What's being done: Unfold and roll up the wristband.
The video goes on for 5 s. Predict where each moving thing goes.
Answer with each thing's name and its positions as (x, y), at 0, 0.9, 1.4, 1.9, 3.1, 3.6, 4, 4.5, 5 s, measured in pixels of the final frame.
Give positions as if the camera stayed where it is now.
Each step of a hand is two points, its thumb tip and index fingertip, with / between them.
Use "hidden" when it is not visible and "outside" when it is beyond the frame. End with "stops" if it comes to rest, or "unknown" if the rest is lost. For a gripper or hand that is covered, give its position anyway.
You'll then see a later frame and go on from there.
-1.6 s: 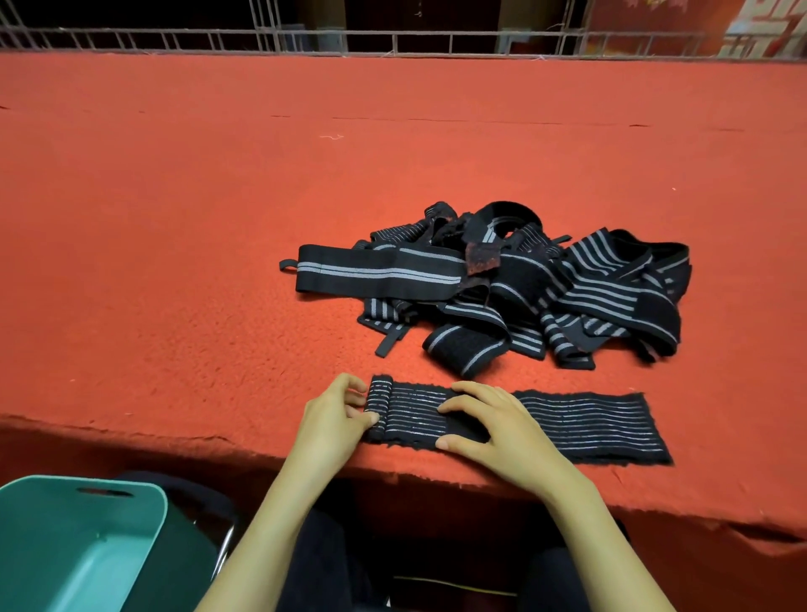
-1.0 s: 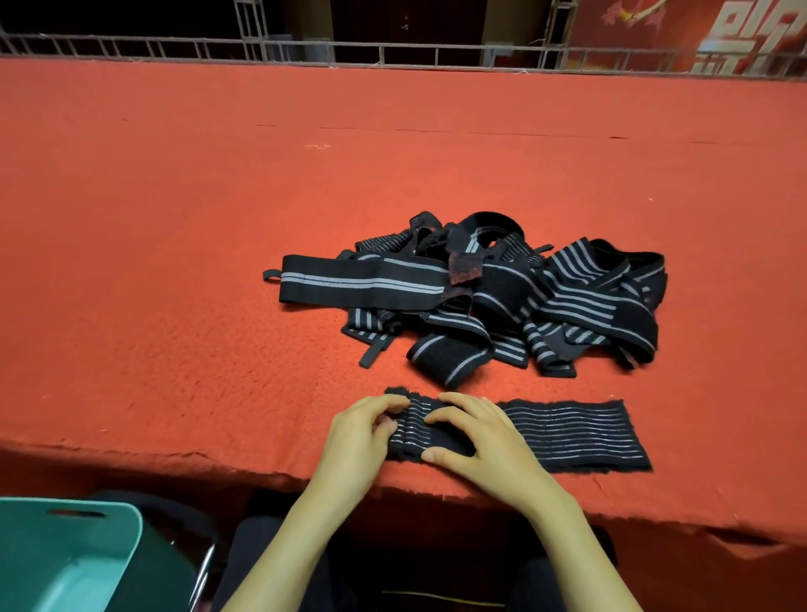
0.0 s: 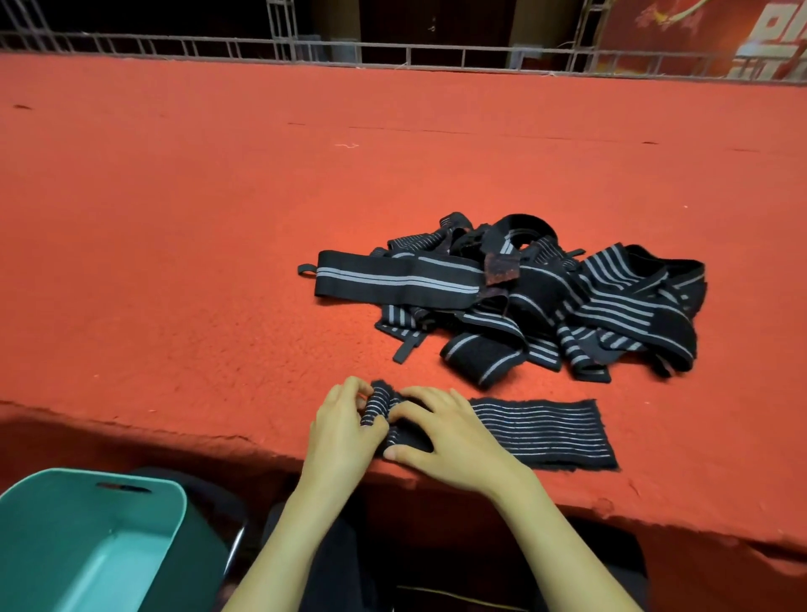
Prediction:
black pinstriped wristband: (492, 429) (471, 433) (479, 433) (491, 434) (437, 422) (450, 423) (463, 421) (499, 429) (498, 427)
left hand: (380, 416)/(374, 395) (402, 408)/(416, 406) (416, 417)/(410, 392) (454, 410)/(466, 409) (407, 411)/(399, 387) (424, 421)/(431, 390) (448, 426)/(443, 389) (484, 404)/(496, 393) (498, 432)/(481, 392)
right hand: (385, 450)/(386, 417) (465, 465)/(470, 426) (473, 466)/(474, 423) (487, 472)/(487, 421) (440, 456)/(444, 412) (456, 456)/(459, 413) (478, 456)/(483, 418) (501, 460)/(501, 414) (516, 465)/(512, 414)

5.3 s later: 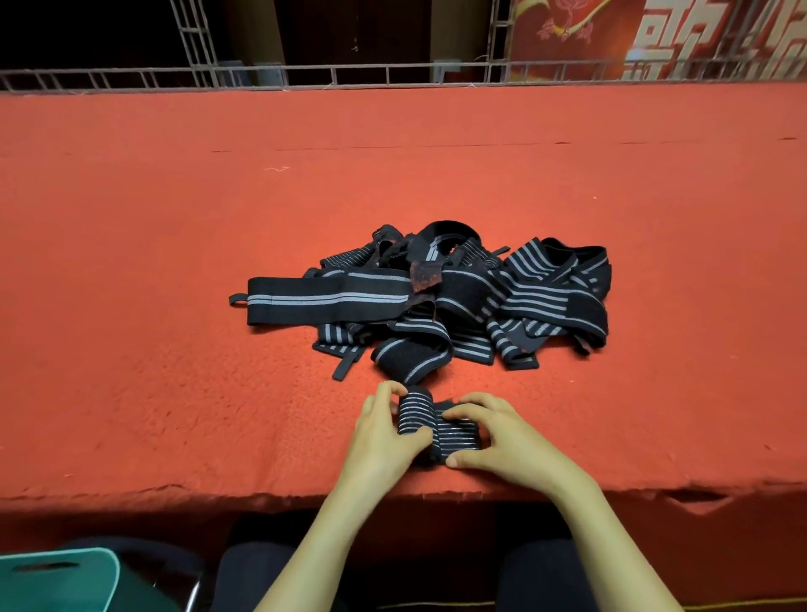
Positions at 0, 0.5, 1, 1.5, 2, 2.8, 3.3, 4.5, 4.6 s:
black pinstriped wristband: (429, 425) (398, 421) (421, 427) (420, 399) (419, 405) (261, 346) (233, 347) stops
left hand: (431, 434)/(417, 399) (408, 426)/(385, 405) (418, 421)/(400, 389) (418, 414)/(414, 363) (414, 420)/(416, 375) (245, 359)/(235, 327) (232, 359)/(226, 342) (427, 284)/(420, 260) (432, 276)/(415, 256)
right hand: (444, 460)/(438, 410) (412, 457)/(409, 410) (440, 414)/(437, 397) (427, 418)/(423, 356) (427, 424)/(420, 367) (260, 350)/(265, 319) (235, 339)/(249, 326) (463, 281)/(460, 256) (455, 285)/(450, 260)

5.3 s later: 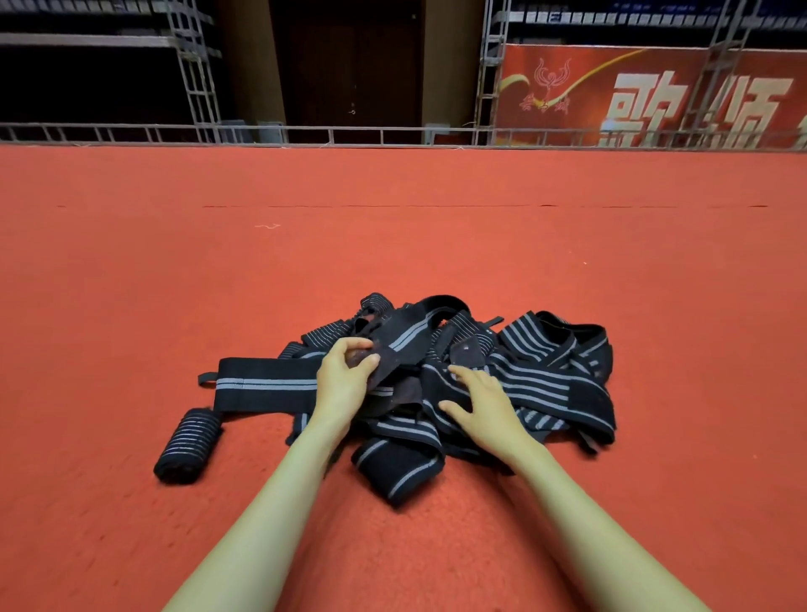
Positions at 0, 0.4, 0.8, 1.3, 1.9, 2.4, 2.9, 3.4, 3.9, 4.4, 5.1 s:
black wristband with double gray stripe: (410, 333) (409, 334) (425, 334) (427, 328) (431, 338) (449, 320) (456, 356) (464, 367) (474, 367) (486, 364) (509, 384)
left hand: (375, 355)/(373, 343) (369, 359)/(378, 350) (406, 365)/(411, 345) (425, 412)/(403, 349) (423, 362)/(429, 355) (420, 375)/(437, 370) (396, 344)/(401, 337) (460, 393)/(434, 358) (450, 430)/(446, 387) (453, 423)/(453, 384) (481, 387)/(480, 379)
right hand: (441, 399)/(447, 366) (481, 366)/(480, 351) (480, 382)/(478, 377) (438, 362)/(438, 359) (436, 389)/(430, 385) (417, 341)/(429, 355) (458, 333)/(461, 349) (486, 348)/(481, 361) (504, 349)/(499, 363) (523, 349)/(512, 358) (543, 365)/(539, 373)

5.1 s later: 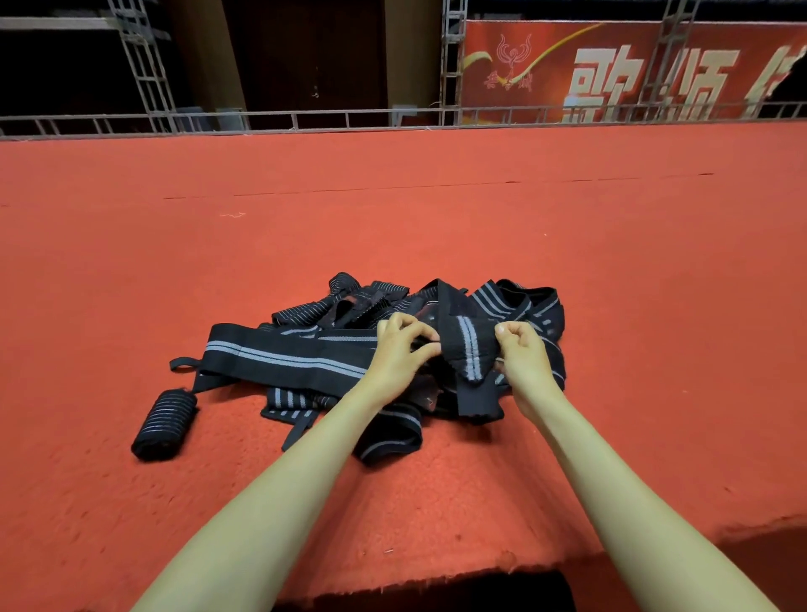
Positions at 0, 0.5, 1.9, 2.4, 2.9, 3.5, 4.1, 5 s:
black wristband with double gray stripe: (468, 344) (448, 336) (399, 365) (374, 362) (400, 436) (390, 510) (405, 508) (414, 505)
left hand: (440, 347)/(439, 340) (411, 342)/(405, 351) (374, 375)/(400, 337) (258, 389)/(303, 375) (237, 498)/(278, 483) (208, 536)/(247, 523) (276, 530)/(276, 516) (398, 388)/(393, 355)
right hand: (495, 322)/(491, 330) (454, 342)/(475, 328) (435, 355)/(433, 354) (450, 340)/(453, 321) (498, 435)/(500, 429) (472, 544)/(496, 518) (475, 515)/(477, 456) (415, 384)/(396, 359)

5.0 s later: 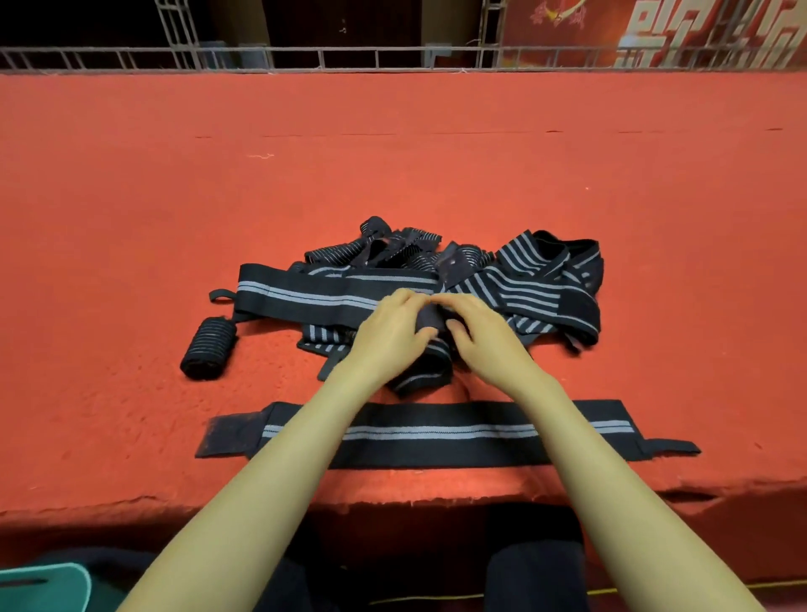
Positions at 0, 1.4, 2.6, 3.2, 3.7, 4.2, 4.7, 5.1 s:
black double-striped wristband with velcro patch: (330, 298) (375, 290) (321, 297) (327, 381) (313, 352) (391, 342) (422, 391) (420, 398)
left hand: (433, 325)/(429, 294) (355, 277)/(366, 274) (305, 276)/(317, 286) (209, 334)/(209, 350) (205, 369)/(215, 375) (254, 365)/(268, 372) (242, 379)/(257, 379) (231, 385)/(239, 393)
right hand: (451, 323)/(433, 297) (397, 303)/(413, 290) (360, 332)/(342, 290) (402, 404)/(419, 385) (420, 299)/(411, 291) (497, 313)/(507, 298) (581, 352)/(566, 340) (551, 342)/(552, 360)

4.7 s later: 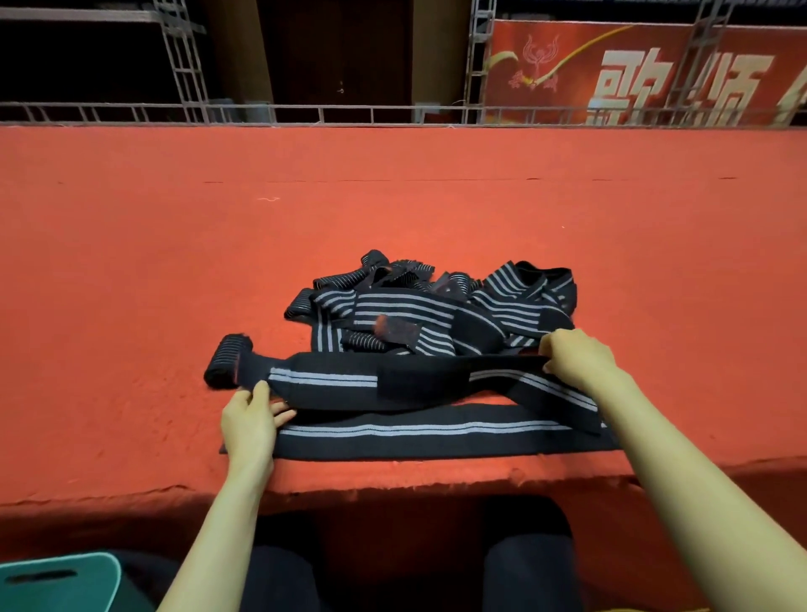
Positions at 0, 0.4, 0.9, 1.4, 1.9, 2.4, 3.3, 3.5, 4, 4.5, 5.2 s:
black double-striped wristband with velcro patch: (422, 380) (420, 382) (431, 425) (450, 427) (440, 428) (441, 425) (425, 428) (426, 427) (436, 427) (455, 425) (466, 427)
left hand: (263, 385)/(275, 386) (254, 389)/(261, 394) (267, 414)/(257, 416) (254, 407)/(252, 424) (241, 407)/(238, 428) (245, 418)/(236, 436) (246, 415)/(220, 404) (260, 413)/(249, 399) (276, 421)/(259, 403) (292, 428)/(295, 409) (322, 429)/(306, 409)
right hand: (557, 361)/(545, 352) (530, 352)/(532, 368) (474, 406)/(480, 392) (357, 460)/(360, 401) (342, 459)/(342, 413) (351, 466)/(349, 419) (286, 453)/(280, 413) (288, 455)/(283, 415) (293, 457)/(287, 416) (349, 452)/(346, 419) (367, 457)/(365, 415)

